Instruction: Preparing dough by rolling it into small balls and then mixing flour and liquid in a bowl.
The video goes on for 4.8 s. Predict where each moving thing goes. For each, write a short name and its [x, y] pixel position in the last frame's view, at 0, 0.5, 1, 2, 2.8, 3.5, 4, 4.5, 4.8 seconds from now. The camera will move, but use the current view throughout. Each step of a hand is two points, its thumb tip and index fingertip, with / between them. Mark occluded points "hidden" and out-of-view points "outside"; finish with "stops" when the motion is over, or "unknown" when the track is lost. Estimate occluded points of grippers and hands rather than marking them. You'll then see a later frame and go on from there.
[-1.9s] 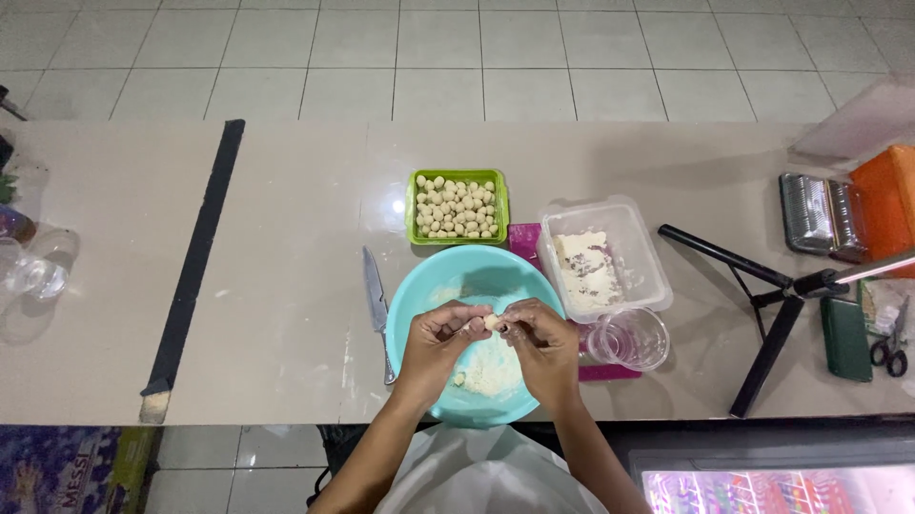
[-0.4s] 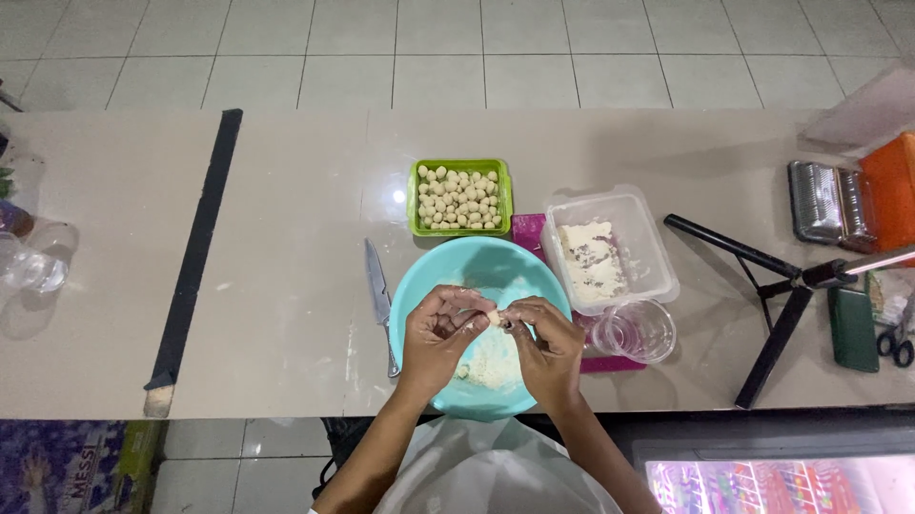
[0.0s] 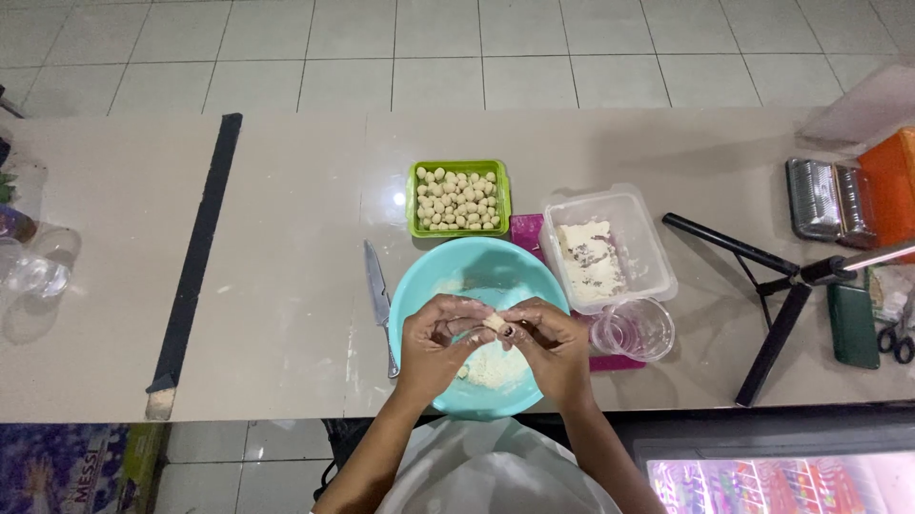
left hand: [489, 334]/[477, 310] [482, 326]/[477, 320] [487, 320]/[469, 294] [467, 301]/[484, 261] [448, 294]/[478, 270] [441, 286]/[471, 251] [451, 311]/[481, 280] [455, 302]/[481, 278] [428, 285]/[466, 260]
right hand: [509, 327]/[507, 315] [506, 324]/[499, 309] [512, 320]/[504, 309] [478, 308]/[468, 260] [476, 325]/[472, 272] [450, 346]/[436, 304] [459, 335]/[445, 297] [467, 319]/[454, 282] [459, 350]/[440, 321]

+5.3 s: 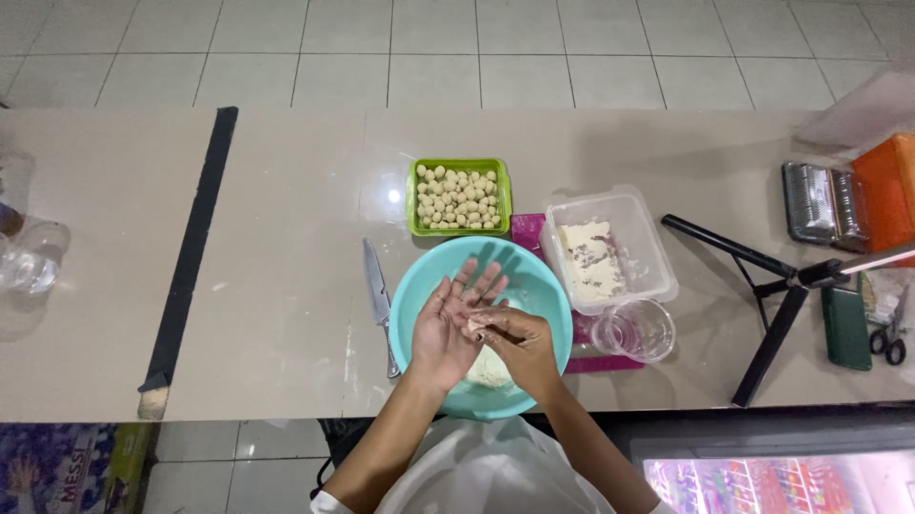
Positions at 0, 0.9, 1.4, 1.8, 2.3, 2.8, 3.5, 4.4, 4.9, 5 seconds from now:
left hand: [445, 279]/[476, 263] [444, 279]/[487, 256] [438, 284]/[485, 257] [436, 282]/[485, 255] [436, 286]/[479, 255] [434, 294]/[474, 258] [426, 294]/[467, 257] [470, 289]/[480, 267] [443, 295]/[480, 265] [465, 315]/[502, 292]
right hand: [479, 335]/[475, 322] [488, 334]/[482, 322] [490, 334]/[489, 324] [490, 333]/[488, 326] [495, 333]/[490, 325] [500, 327]/[492, 320] [486, 333]/[487, 316] [491, 330]/[502, 315] [462, 318]/[458, 277] [480, 313]/[469, 268]

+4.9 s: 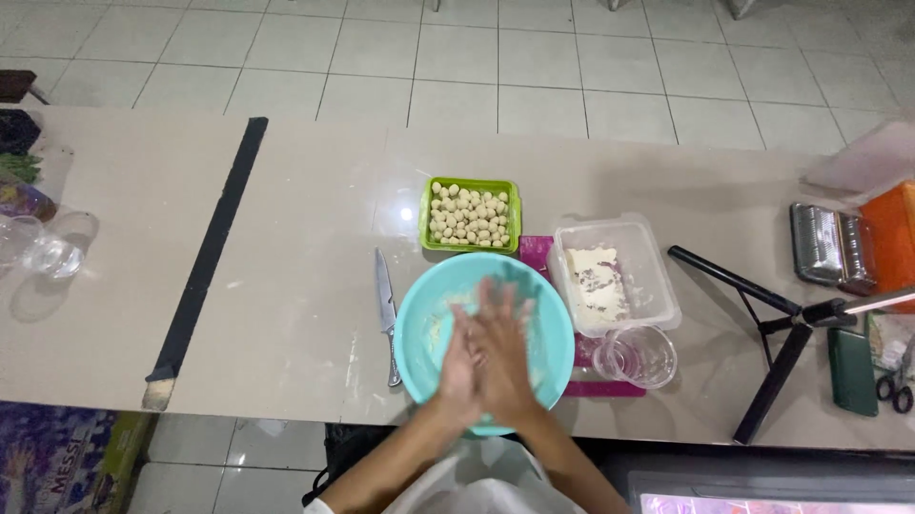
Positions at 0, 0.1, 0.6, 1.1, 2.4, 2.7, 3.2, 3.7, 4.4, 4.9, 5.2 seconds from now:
dough piece: hidden [460, 326] hidden hidden hidden [463, 305] [481, 325] [503, 346] [509, 336] [480, 358] hidden
left hand: [453, 313]/[491, 286] [472, 334]/[511, 315] [455, 332]/[500, 312] [420, 314]/[463, 301] [460, 339]/[467, 326] [470, 311]/[470, 307] [489, 337]/[487, 324] [496, 344]/[496, 335] [467, 325]/[472, 309] [461, 305]/[503, 294] [454, 329]/[470, 295]
right hand: [470, 336]/[468, 295] [487, 332]/[479, 287] [448, 342]/[437, 305] [429, 355]/[420, 314] [518, 339]/[508, 325] [497, 347]/[495, 317] [490, 347]/[490, 326] [500, 351]/[505, 340] [516, 349]/[514, 331] [502, 324]/[501, 295] [448, 349]/[452, 299]

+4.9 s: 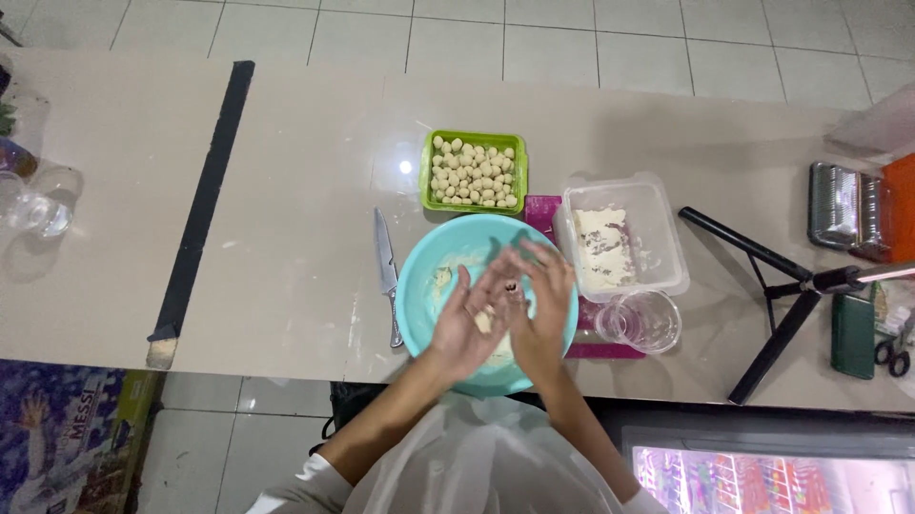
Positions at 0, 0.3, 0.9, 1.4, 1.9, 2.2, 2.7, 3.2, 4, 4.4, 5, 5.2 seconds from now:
dough piece: [483, 321] hidden hidden hidden hidden hidden hidden [498, 274] hidden hidden hidden hidden
small dough lump: hidden hidden hidden hidden hidden hidden hidden [462, 349] hidden hidden [487, 298] [483, 305]
left hand: [464, 267]/[508, 255] [457, 291]/[474, 256] [467, 283]/[485, 246] [469, 307]/[498, 290] [466, 308]/[498, 283] [461, 297]/[493, 277] [424, 269]/[446, 250] [450, 275]/[461, 273] [464, 350]/[464, 343] [455, 332]/[469, 328] [489, 305]/[496, 288] [491, 311]/[496, 299]
right hand: [507, 287]/[507, 257] [451, 312]/[456, 261] [493, 300]/[499, 240] [454, 328]/[465, 268] [451, 326]/[435, 284] [449, 315]/[432, 275] [442, 332]/[429, 296] [501, 279]/[494, 258] [463, 255]/[453, 248] [461, 280]/[447, 270] [494, 314]/[496, 295] [496, 321]/[497, 304]

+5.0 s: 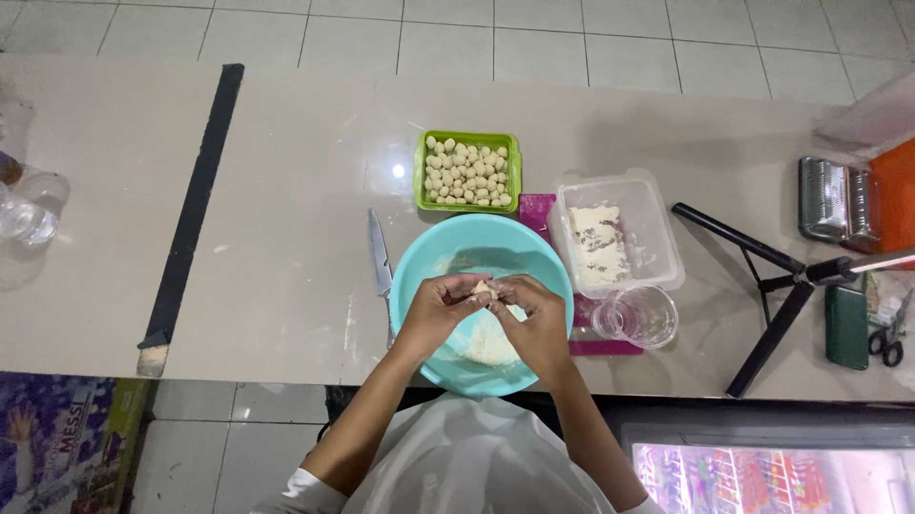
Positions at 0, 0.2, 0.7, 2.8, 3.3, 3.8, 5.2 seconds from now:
small dough lump: [482, 288] [478, 295] [453, 285] [486, 276] [490, 294] [473, 287] hidden
small dough piece: hidden hidden [506, 299] hidden hidden hidden [510, 259]
left hand: [484, 295]/[490, 278] [487, 301]/[491, 288] [458, 280]/[465, 279] [442, 276]/[480, 250] [461, 301]/[493, 286] [428, 295]/[462, 261] [438, 278]/[450, 273]
right hand: [489, 303]/[490, 284] [491, 310]/[492, 293] [505, 304]/[504, 290] [485, 280]/[493, 258] [417, 329]/[397, 277] [425, 331]/[411, 284] [506, 269]/[502, 251]

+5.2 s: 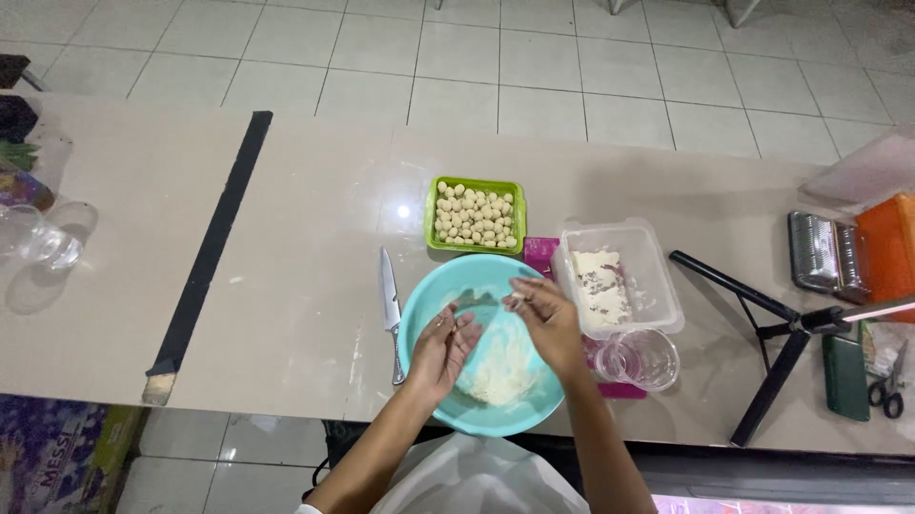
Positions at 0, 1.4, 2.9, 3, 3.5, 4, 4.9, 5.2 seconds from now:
small dough lump: hidden [463, 339] hidden hidden hidden hidden [501, 328] [501, 326]
left hand: [446, 313]/[458, 308] [457, 315]/[474, 300] [470, 326]/[498, 308] [457, 313]/[483, 291] [437, 323]/[468, 289] [445, 311]/[479, 292] [459, 298]/[487, 284] [486, 321]/[506, 312]
right hand: [511, 306]/[508, 289] [517, 259]/[511, 242] [459, 345]/[453, 303] [440, 374]/[429, 331] [445, 378]/[426, 334] [441, 367]/[426, 329] [496, 344]/[492, 317] [504, 341]/[507, 318]

